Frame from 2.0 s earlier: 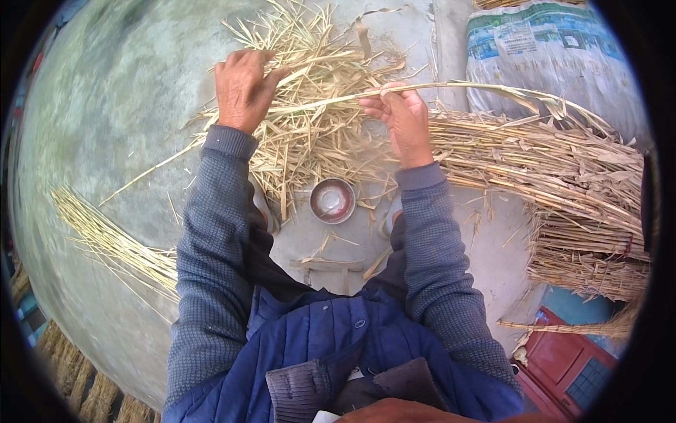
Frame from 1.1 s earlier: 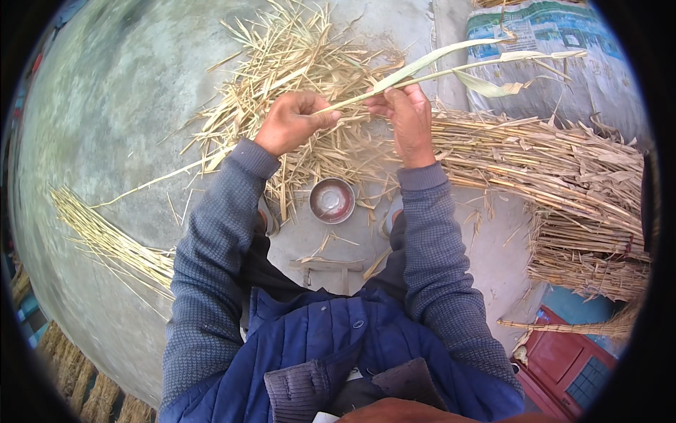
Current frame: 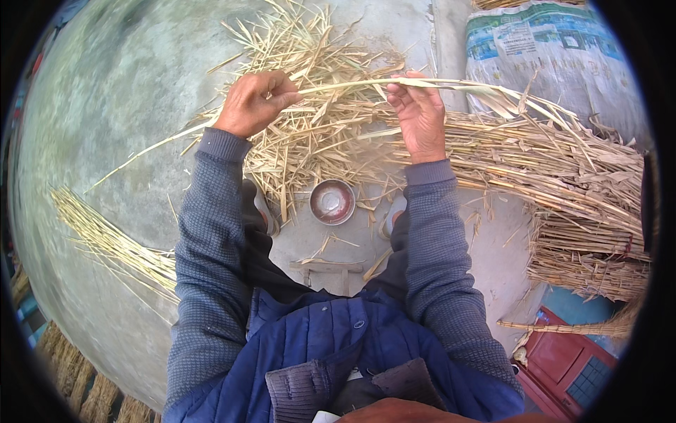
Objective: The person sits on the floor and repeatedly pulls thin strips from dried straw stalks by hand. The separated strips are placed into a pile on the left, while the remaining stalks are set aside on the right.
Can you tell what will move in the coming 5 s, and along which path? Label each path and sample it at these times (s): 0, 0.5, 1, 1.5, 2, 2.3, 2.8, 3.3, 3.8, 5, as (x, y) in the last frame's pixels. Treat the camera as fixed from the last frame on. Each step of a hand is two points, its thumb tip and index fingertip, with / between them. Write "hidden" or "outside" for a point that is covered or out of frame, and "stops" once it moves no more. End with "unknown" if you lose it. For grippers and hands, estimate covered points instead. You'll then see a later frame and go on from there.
long dried straw stalk: (330, 87) (340, 94) (328, 105) (327, 107) (330, 106) (332, 108) (332, 102) (332, 104) (318, 70) (324, 106)
left hand: (297, 99)/(289, 96) (332, 102)/(327, 94) (268, 78)/(254, 58) (315, 114)/(306, 113) (344, 111)/(337, 107) (328, 87)/(324, 86) (336, 107)/(325, 101) (323, 115)/(313, 115) (298, 80)/(293, 85) (296, 78)/(284, 69)
right hand: (413, 84)/(408, 76) (384, 90)/(384, 85) (391, 91)/(389, 88) (401, 87)/(396, 81) (389, 90)/(388, 88) (387, 94)/(386, 92) (393, 88)/(391, 86) (424, 85)/(416, 79) (396, 113)/(393, 115) (401, 86)/(395, 85)

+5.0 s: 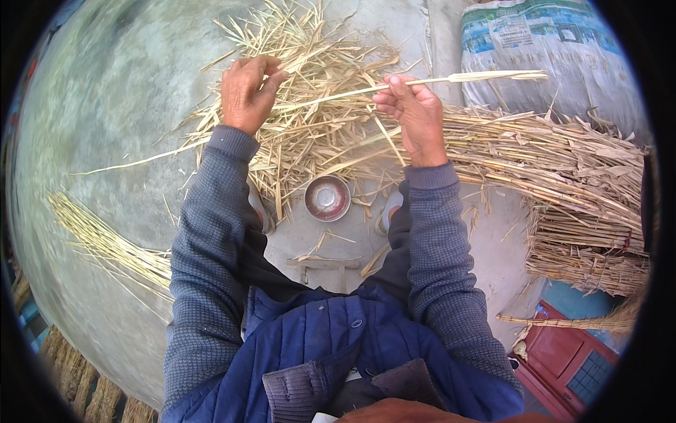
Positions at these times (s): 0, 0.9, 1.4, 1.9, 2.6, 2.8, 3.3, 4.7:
long dried straw stalk: (315, 102) (326, 103) (317, 106) (319, 104) (313, 130) (311, 117) (305, 110) hidden
left hand: (286, 74)/(274, 65) (347, 110)/(337, 101) (280, 64)/(265, 55) (325, 110)/(313, 104) (312, 66)/(307, 75) (308, 86)/(295, 84) (343, 108)/(334, 111) (162, 300)/(153, 288)
right hand: (394, 80)/(388, 79) (383, 86)/(379, 86) (399, 89)/(399, 88) (407, 81)/(399, 93) (387, 99)/(381, 104) (398, 90)/(389, 97) (361, 97)/(365, 95) (378, 99)/(388, 97)

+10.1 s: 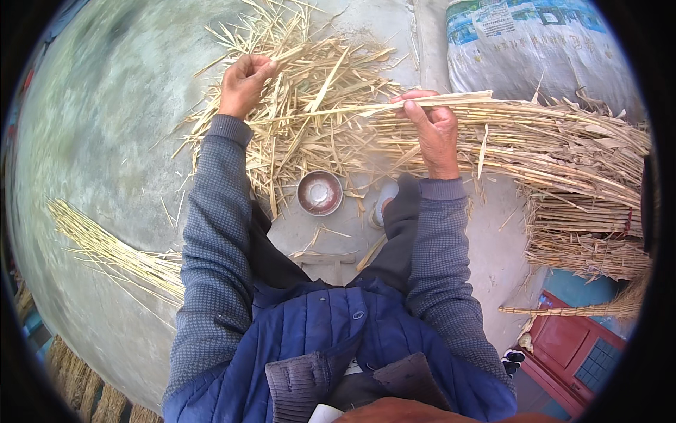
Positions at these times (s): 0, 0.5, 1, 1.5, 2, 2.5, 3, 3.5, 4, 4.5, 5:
long dried straw stalk: (454, 100) (434, 114) (378, 141) (309, 192) (278, 203) (269, 214) (286, 208) (285, 206) (253, 220) (268, 209) (264, 200)
left hand: (274, 67)/(268, 64) (294, 136)/(291, 126) (232, 176)/(227, 162) (200, 202)/(196, 194) (137, 171)/(127, 164) (213, 220)/(210, 207) (108, 176)/(113, 171) (192, 212)/(185, 208) (197, 227)/(198, 216) (133, 181)/(136, 177) (195, 211)/(196, 197)
right hand: (406, 103)/(403, 97) (339, 118)/(338, 109) (311, 149)/(315, 144) (269, 206)/(272, 188) (281, 200)/(284, 186) (247, 211)/(256, 196) (262, 204)/(273, 194) (221, 213)/(228, 204) (207, 226)/(209, 216) (234, 208)/(238, 203) (243, 205)/(248, 198)

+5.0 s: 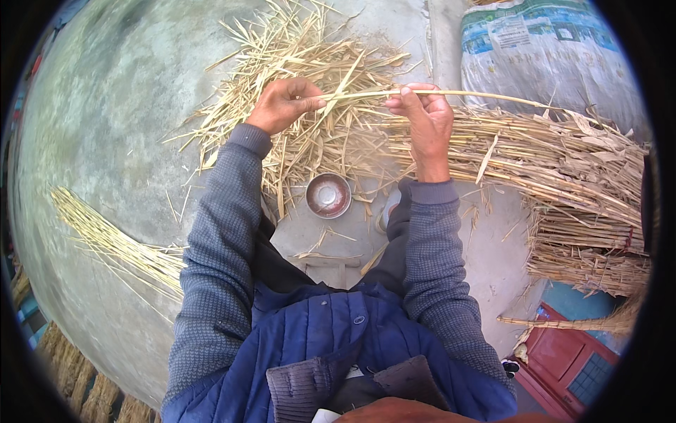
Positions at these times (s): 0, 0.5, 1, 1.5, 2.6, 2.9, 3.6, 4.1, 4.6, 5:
long dried straw stalk: (417, 92) (421, 97) (409, 91) (403, 89) (402, 93) (415, 94) (399, 97) (394, 101) (386, 96) (382, 95)
left hand: (325, 105)/(320, 97) (297, 81)/(294, 81) (328, 105)/(323, 92) (317, 96)/(312, 80) (315, 81)/(313, 80) (329, 92)/(316, 71) (329, 101)/(322, 96) (351, 104)/(345, 97) (296, 65)/(290, 63) (266, 66)/(253, 59)
right hand: (405, 89)/(405, 88) (411, 94)/(412, 91) (422, 86)/(418, 87) (419, 83)/(414, 86) (421, 83)/(417, 94) (398, 84)/(393, 93) (392, 92)/(389, 92) (380, 96)/(377, 98) (406, 92)/(401, 93) (409, 91)/(405, 93)

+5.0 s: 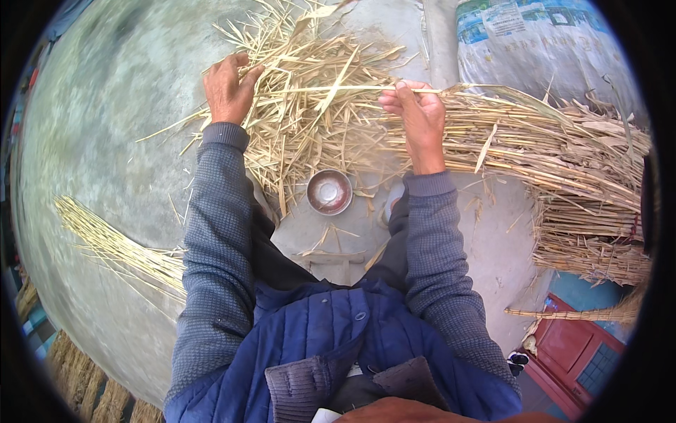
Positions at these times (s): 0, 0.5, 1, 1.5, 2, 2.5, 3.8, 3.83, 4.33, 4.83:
long dried straw stalk: (375, 88) (374, 86) (385, 85) (360, 85) (356, 97) (358, 88) (348, 91) (349, 93) (347, 95) (340, 87)
left hand: (258, 66)/(245, 60) (308, 92)/(305, 90) (303, 88)/(294, 74) (308, 101)/(300, 94) (275, 61)/(272, 64) (323, 94)/(320, 84) (326, 87)/(317, 82) (323, 83)/(313, 78) (339, 101)/(333, 87) (322, 100)/(314, 92)
right hand: (402, 83)/(398, 85) (403, 79)/(399, 81) (392, 79)/(386, 83) (393, 79)/(389, 76) (383, 86)/(378, 86) (374, 85)/(371, 85) (368, 90)/(370, 88) (368, 90)/(370, 88) (357, 92)/(357, 90) (386, 80)/(383, 80)

